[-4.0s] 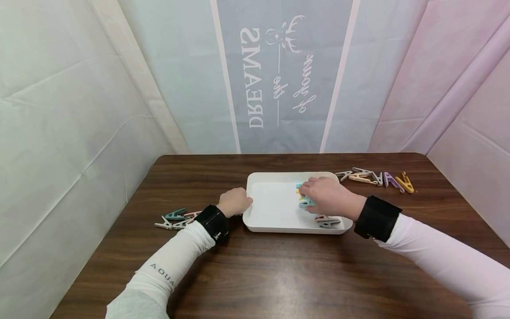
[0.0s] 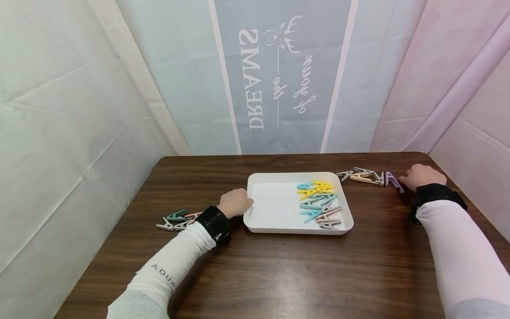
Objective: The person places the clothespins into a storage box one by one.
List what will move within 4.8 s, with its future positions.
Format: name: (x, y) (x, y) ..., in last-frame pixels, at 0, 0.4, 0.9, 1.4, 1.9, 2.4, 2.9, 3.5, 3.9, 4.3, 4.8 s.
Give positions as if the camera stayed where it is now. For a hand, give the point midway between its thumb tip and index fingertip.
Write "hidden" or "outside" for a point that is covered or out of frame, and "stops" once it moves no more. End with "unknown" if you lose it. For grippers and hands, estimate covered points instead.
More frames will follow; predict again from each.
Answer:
orange-yellow clothespin: hidden (406, 154) (359, 144) (313, 177) (302, 208) (301, 216) (301, 219) (308, 222) stops
right hand: (415, 180) (412, 163) (364, 152) (316, 182) (304, 217) (304, 226) (304, 226) (307, 222) (324, 189) (361, 162) (394, 170)

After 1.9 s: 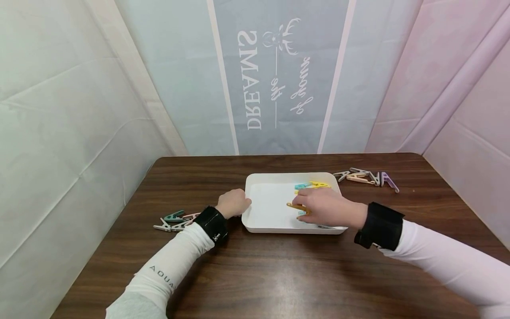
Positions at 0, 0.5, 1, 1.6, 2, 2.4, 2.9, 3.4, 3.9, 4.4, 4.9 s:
orange-yellow clothespin: (300, 207) (299, 216) (299, 218) (306, 222) stops
purple clothespin: (388, 181) (388, 181) (388, 181) (388, 181) (388, 181) (387, 179) (386, 178) (385, 177) (386, 179) (385, 169) (334, 153)
right hand: (303, 216) (302, 226) (302, 226) (305, 222) (322, 189) (358, 162) (390, 170) (396, 183) (400, 184) (397, 174) (345, 156)

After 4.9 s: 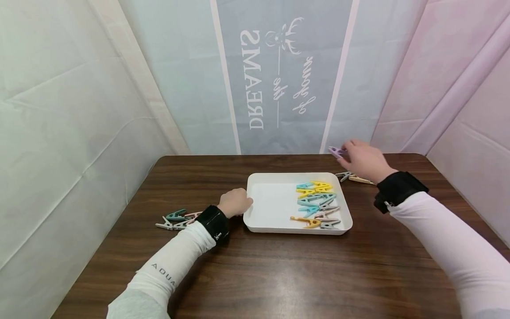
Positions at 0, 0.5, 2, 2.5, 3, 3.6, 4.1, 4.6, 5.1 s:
purple clothespin: (337, 153) (298, 172) (288, 189) (293, 187) stops
gray clothespin: (378, 179) (378, 179) (378, 179) (378, 179) (378, 179) (378, 179) (373, 178) (371, 177) (355, 171)
right hand: (348, 157) (307, 175) (296, 189) (300, 183) (339, 143) (390, 166) (383, 181) (383, 178) (388, 175)

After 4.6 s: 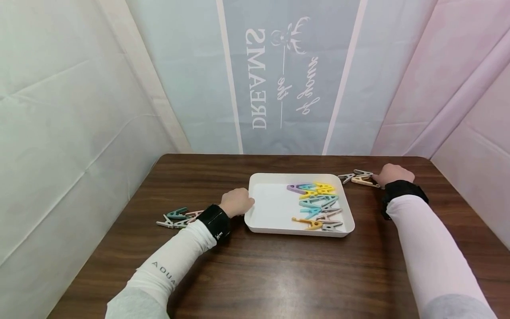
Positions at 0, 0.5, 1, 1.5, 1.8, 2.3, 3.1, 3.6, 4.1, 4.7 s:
gray clothespin: (375, 179) (359, 173) (342, 166) (324, 159) (300, 172) (283, 191) (292, 195) stops
right hand: (386, 180) (391, 177) (375, 158) (329, 161) (303, 176) (287, 195) (297, 197) (296, 198) (304, 174) (352, 166)

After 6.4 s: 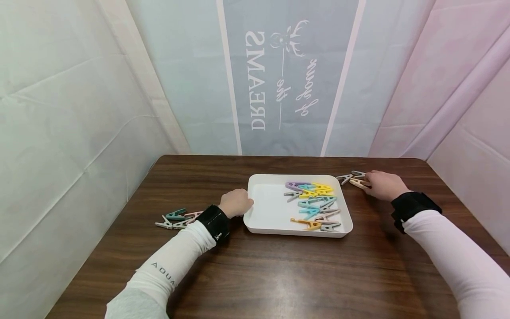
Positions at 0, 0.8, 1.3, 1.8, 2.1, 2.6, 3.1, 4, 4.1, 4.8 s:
peach clothespin: (360, 183) (321, 172) (297, 189) (292, 203) stops
right hand: (374, 188) (333, 177) (308, 192) (301, 203) (302, 205) (303, 207) (305, 195) (363, 166) (365, 169) (363, 174)

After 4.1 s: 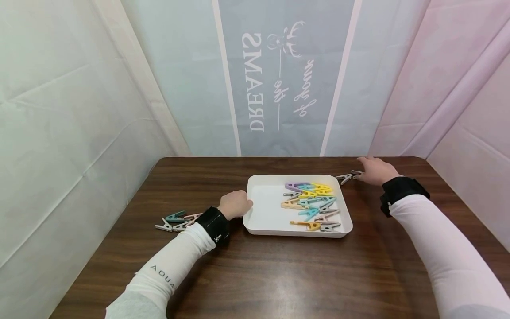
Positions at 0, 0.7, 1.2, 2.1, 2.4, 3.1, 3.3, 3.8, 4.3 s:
gray clothespin: (357, 174) (354, 172) (355, 174) (355, 162) (335, 165) (289, 199) (287, 204) (290, 213) (292, 215)
right hand: (364, 169) (362, 173) (363, 176) (360, 166) (339, 169) (293, 205) (290, 210) (294, 217) (296, 218)

